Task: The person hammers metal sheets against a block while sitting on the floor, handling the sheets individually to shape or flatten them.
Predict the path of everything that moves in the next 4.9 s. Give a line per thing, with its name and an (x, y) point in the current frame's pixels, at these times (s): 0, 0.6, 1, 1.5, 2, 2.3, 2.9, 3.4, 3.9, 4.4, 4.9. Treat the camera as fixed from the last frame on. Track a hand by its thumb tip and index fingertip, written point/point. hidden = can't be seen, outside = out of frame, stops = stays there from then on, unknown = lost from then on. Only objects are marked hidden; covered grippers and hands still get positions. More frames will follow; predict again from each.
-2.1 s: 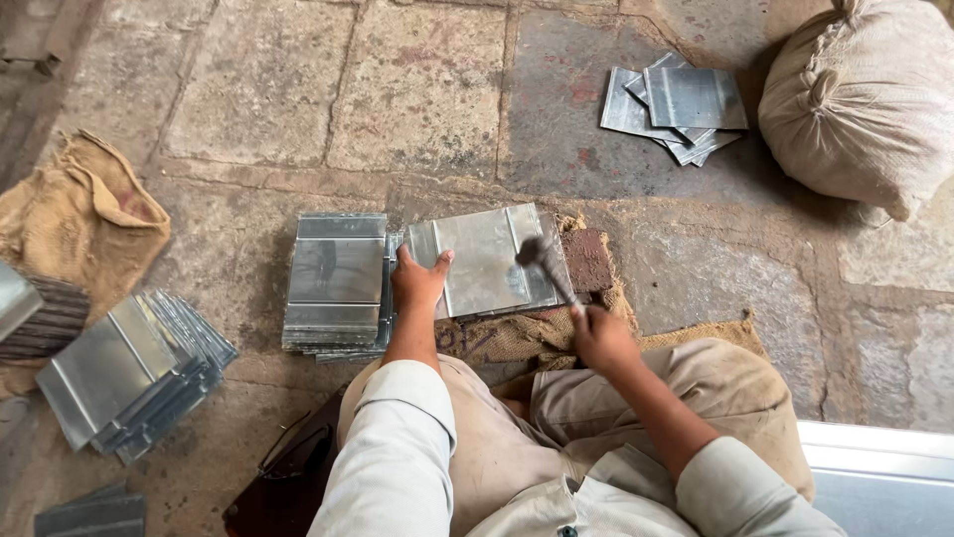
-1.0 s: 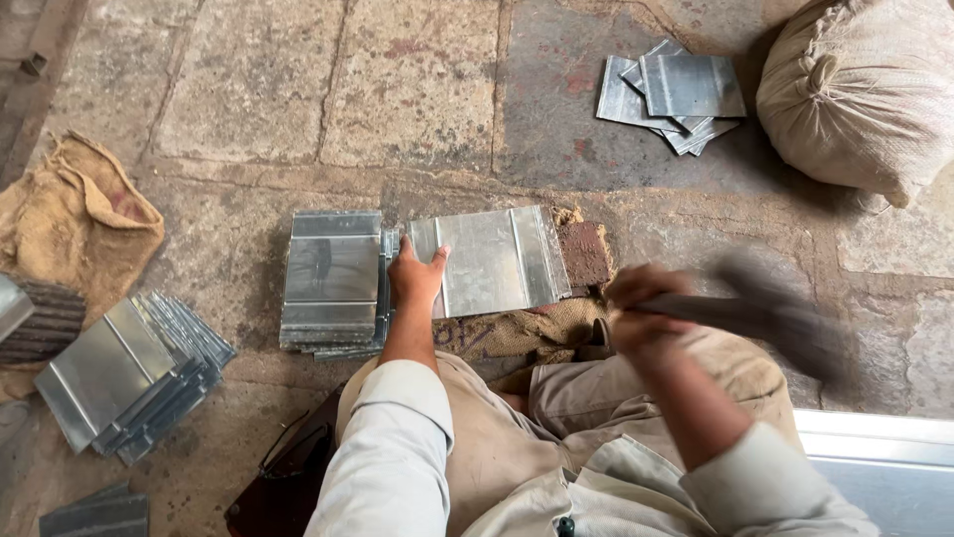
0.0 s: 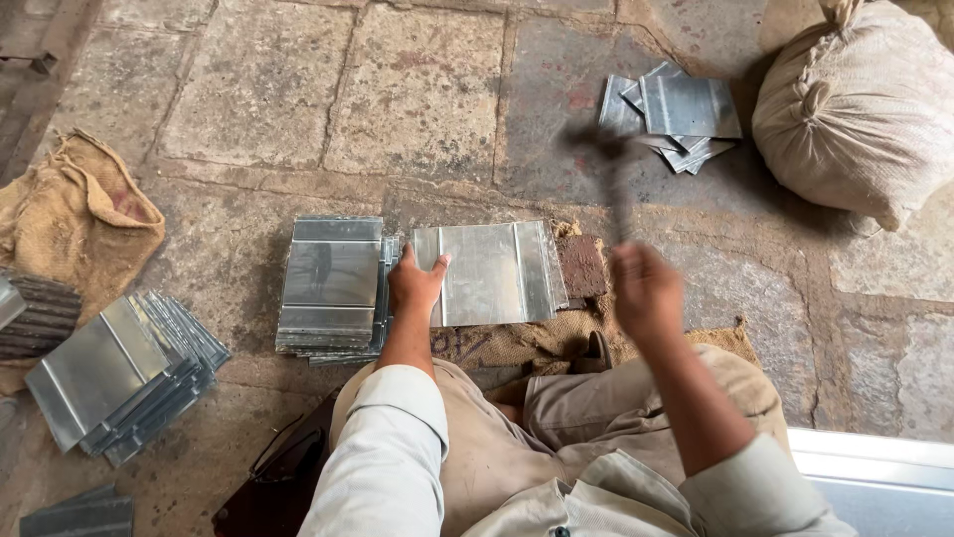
ball-peen hammer: (616, 186) (582, 221) (625, 275) (808, 248) (666, 164) (598, 259) (656, 265) (708, 176) (581, 179) (549, 252) (591, 229)
right hand: (621, 254)/(618, 279) (598, 268)/(602, 287) (600, 293)/(590, 291) (699, 287)/(665, 270) (639, 246)/(627, 256) (577, 281)/(574, 285) (624, 288)/(602, 288) (678, 252)/(645, 251) (603, 234)/(597, 260) (570, 277)/(574, 306) (590, 263)/(585, 279)

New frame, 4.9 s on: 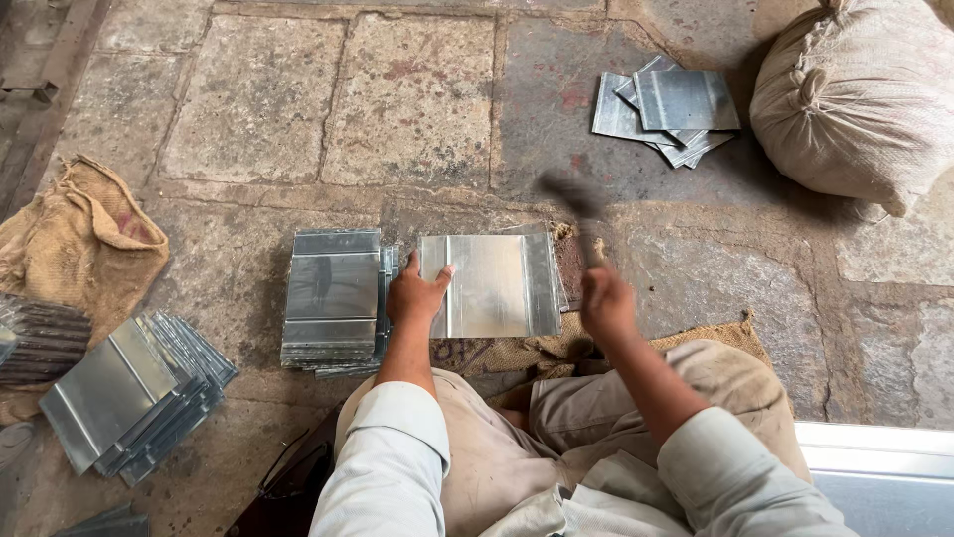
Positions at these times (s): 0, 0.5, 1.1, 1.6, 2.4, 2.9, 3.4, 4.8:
ball-peen hammer: (584, 228) (558, 237) (567, 241) (582, 233) (580, 234) (574, 253) (555, 271) (561, 263)
creased galvanized metal sheet: (486, 285) (484, 285) (479, 281) (476, 280) (471, 283) (471, 279) stops
left hand: (455, 273)/(412, 255) (452, 271)/(409, 253) (436, 259)/(403, 247) (429, 259)/(400, 244) (422, 258)/(393, 246) (421, 256)/(394, 243) (419, 255)/(393, 243) (410, 252)/(390, 239)
right hand: (584, 262)/(581, 278) (576, 273)/(578, 286) (595, 280)/(583, 309) (574, 252)/(579, 246) (574, 260)/(586, 242) (571, 266)/(574, 259) (556, 288)/(560, 285) (569, 281)/(571, 271)

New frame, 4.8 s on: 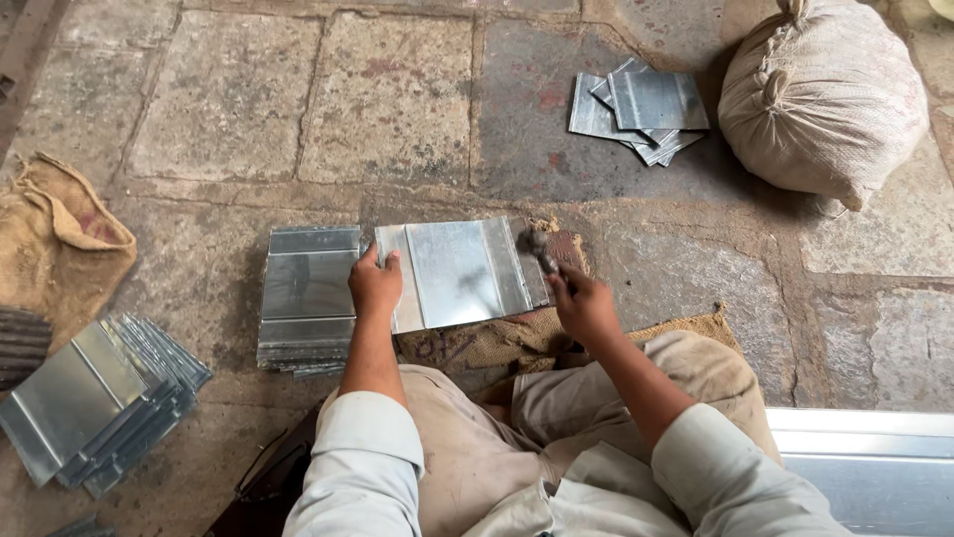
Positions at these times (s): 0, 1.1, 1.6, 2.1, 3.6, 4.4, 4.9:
ball-peen hammer: (546, 260) (560, 277) (554, 295) (584, 299) (579, 298) (785, 215) (564, 164)
creased galvanized metal sheet: (453, 273) (450, 271) (449, 272) (446, 269) (460, 263) (471, 282) (471, 279)
left hand: (395, 250)/(375, 238) (392, 248)/(370, 239) (391, 252)/(374, 255) (386, 261)/(374, 254) (411, 281)/(385, 283) (453, 300)/(396, 251) (455, 301)/(399, 251)
right hand: (554, 277)/(556, 267) (567, 293)/(568, 278) (560, 307)/(566, 308) (574, 300)/(575, 316) (567, 308)/(571, 318) (733, 221)/(732, 187) (566, 222)/(573, 230)

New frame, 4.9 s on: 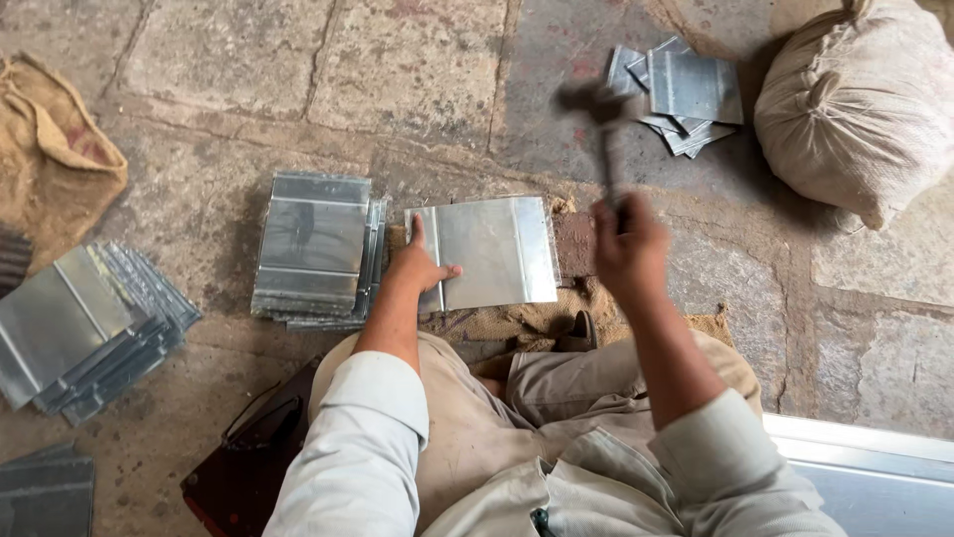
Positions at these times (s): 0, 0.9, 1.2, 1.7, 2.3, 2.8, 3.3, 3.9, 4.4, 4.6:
ball-peen hammer: (610, 149) (777, 207) (585, 175) (555, 226) (588, 208) (812, 145) (651, 91) (653, 97) (569, 192) (644, 108)
right hand: (601, 212)/(606, 222) (670, 236)/(650, 222) (597, 229)/(592, 234) (578, 241)/(574, 264) (589, 237)/(577, 255) (735, 223)/(704, 205) (663, 179)/(641, 194) (657, 198)/(639, 201) (591, 248)/(590, 253) (661, 205)/(647, 207)

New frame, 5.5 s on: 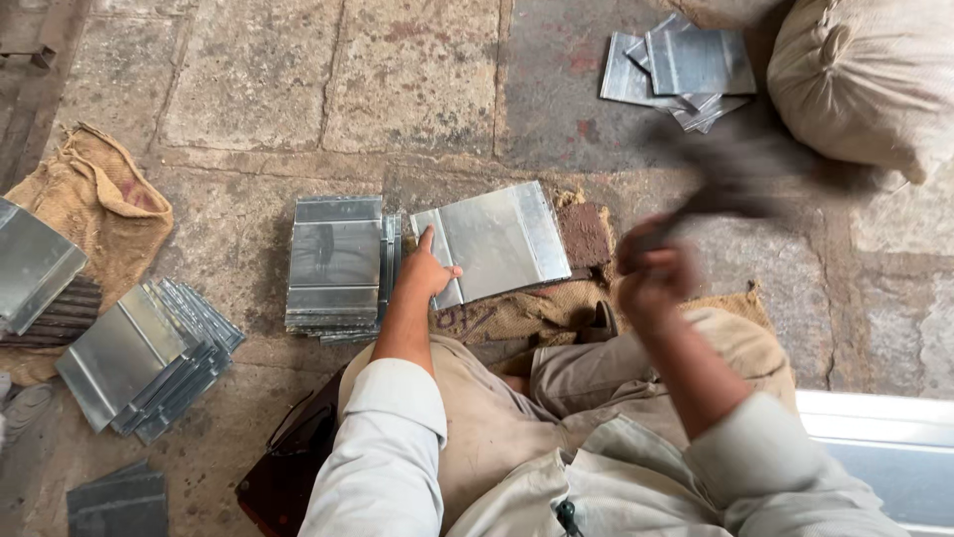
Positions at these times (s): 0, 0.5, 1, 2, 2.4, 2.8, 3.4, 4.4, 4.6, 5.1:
ball-peen hammer: (704, 197) (786, 93) (616, 119) (582, 232) (714, 108) (564, 226) (566, 243) (748, 176) (566, 253) (643, 244)
creased galvanized metal sheet: (489, 243) (489, 239) (488, 239) (487, 233) (485, 232) stops
right hand: (649, 247)/(629, 249) (717, 213)/(692, 189) (643, 203)/(633, 199) (597, 273)/(596, 270) (688, 226)/(677, 202) (590, 266)/(599, 261) (589, 279)/(593, 272) (680, 258)/(670, 237) (591, 287)/(595, 280) (623, 287)/(620, 275)

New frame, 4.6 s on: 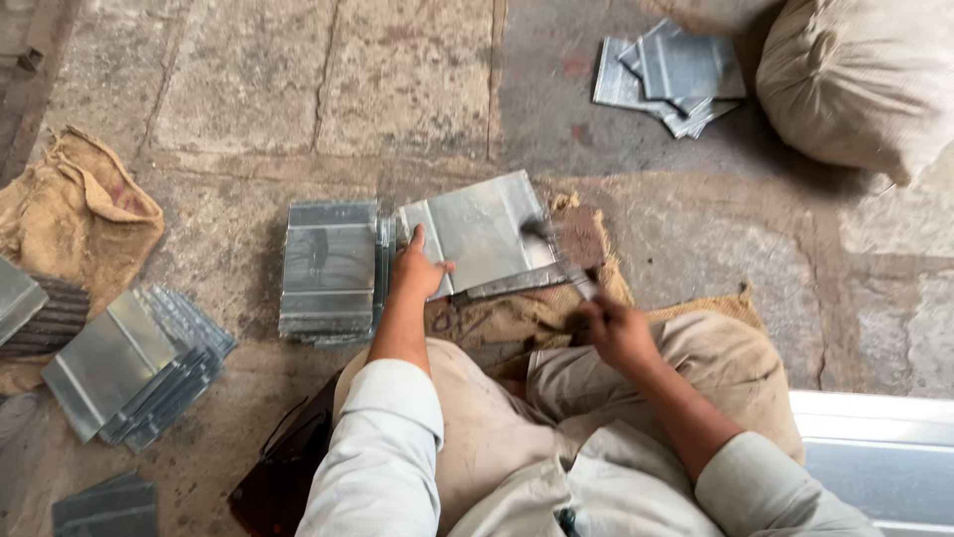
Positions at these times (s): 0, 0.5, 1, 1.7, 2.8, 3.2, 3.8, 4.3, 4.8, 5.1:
ball-peen hammer: (563, 260) (639, 251) (676, 228) (571, 275) (558, 262) (551, 286) (615, 273) stops
creased galvanized metal sheet: (475, 234) (478, 237) (476, 237) (474, 238) (477, 246) (474, 237) (468, 242) (487, 231) (489, 228) (494, 241)
left hand: (453, 268)/(415, 223) (452, 266)/(413, 221) (450, 266)/(412, 222) (449, 266)/(413, 223) (444, 270)/(413, 228) (441, 267)/(407, 225) (414, 245)/(415, 250) (482, 281)/(494, 297) (453, 268)/(438, 286) (472, 297)/(464, 311)
right hand: (588, 294)/(592, 287) (620, 293)/(617, 281) (649, 294)/(643, 283) (594, 317)/(600, 307) (586, 293)/(593, 287) (580, 319)/(588, 306) (608, 299)/(613, 311) (604, 299)/(608, 311) stops

